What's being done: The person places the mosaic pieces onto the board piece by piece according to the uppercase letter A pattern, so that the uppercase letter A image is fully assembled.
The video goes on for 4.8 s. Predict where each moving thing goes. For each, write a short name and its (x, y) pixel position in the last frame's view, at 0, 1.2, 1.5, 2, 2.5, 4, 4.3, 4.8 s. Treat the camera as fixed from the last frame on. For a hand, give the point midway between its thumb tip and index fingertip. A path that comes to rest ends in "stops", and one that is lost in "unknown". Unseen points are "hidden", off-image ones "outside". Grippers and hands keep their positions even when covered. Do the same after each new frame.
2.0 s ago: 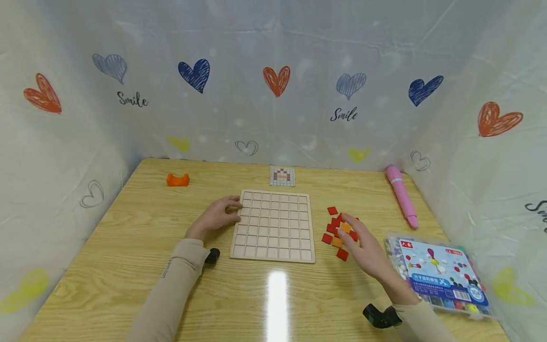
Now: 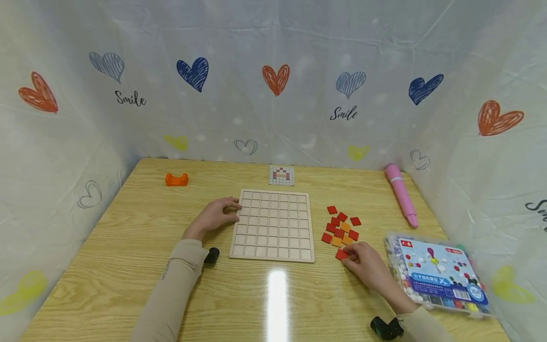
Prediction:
red square mosaic tile: (341, 255) (282, 194) (277, 194) stops
right hand: (342, 256) (281, 193) (276, 195) (272, 196) (271, 194) (313, 206) (336, 222) (357, 228)

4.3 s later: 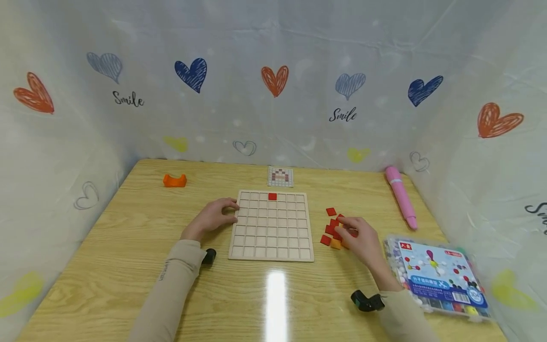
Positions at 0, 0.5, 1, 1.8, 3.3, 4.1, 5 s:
red square mosaic tile: (353, 237) (353, 237) (353, 237) (354, 237) (326, 210) (267, 204) (262, 204)
right hand: (336, 224) (357, 231) (357, 236) (356, 239) (325, 210) (266, 202) (259, 203)

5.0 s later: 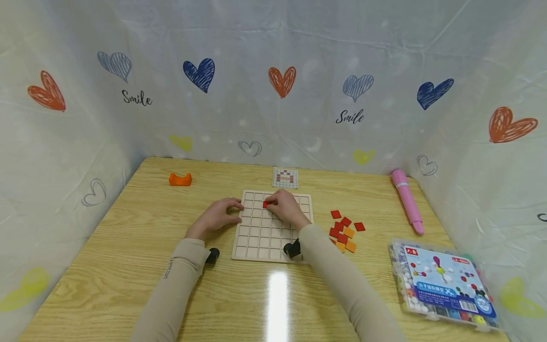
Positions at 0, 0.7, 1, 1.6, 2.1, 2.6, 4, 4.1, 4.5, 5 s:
red square mosaic tile: (360, 226) (360, 226) (360, 226) (360, 226) (360, 226) (361, 227) (363, 220) (361, 219) (340, 210) (313, 207)
right hand: (264, 203) (304, 205) (344, 212) (362, 222) (361, 224) (358, 226) (362, 221) (360, 218) (339, 210) (312, 207)

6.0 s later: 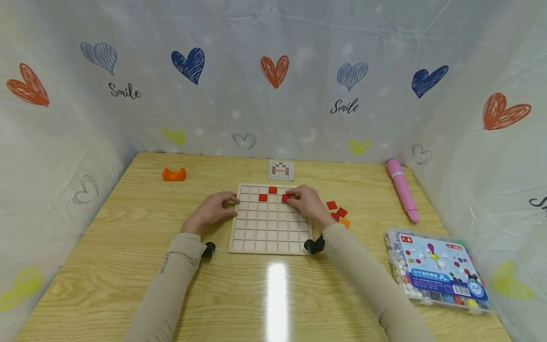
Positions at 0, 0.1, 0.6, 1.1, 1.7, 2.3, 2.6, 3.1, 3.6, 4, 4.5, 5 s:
right hand: (285, 197) (283, 197) (280, 198) (279, 198) (303, 197) (329, 220) (329, 228) (329, 232) (325, 235) (322, 236) (318, 237) (317, 237)

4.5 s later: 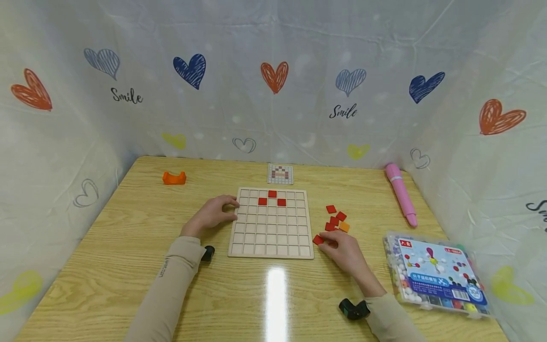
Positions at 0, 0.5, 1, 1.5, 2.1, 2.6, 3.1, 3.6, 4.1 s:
red square mosaic tile: (318, 240) (317, 240) (319, 237) (318, 219) (291, 201) (262, 206) (254, 208) stops
right hand: (318, 240) (316, 241) (317, 237) (317, 220) (289, 202) (259, 206) (251, 207) stops

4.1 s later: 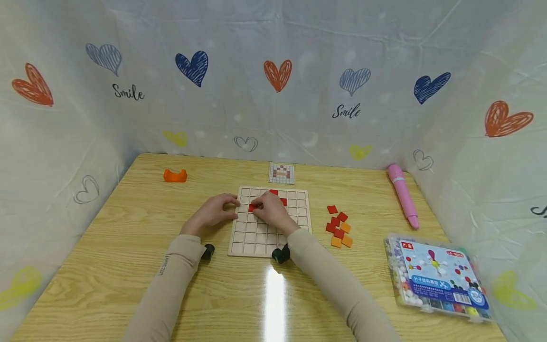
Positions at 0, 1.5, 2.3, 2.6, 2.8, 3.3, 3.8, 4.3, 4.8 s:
red square mosaic tile: (332, 209) (332, 209) (332, 209) (332, 208) (329, 208) (326, 210) (320, 209) stops
right hand: (250, 207) (341, 209) (337, 206) (332, 208) (329, 208) (327, 209) (321, 209) stops

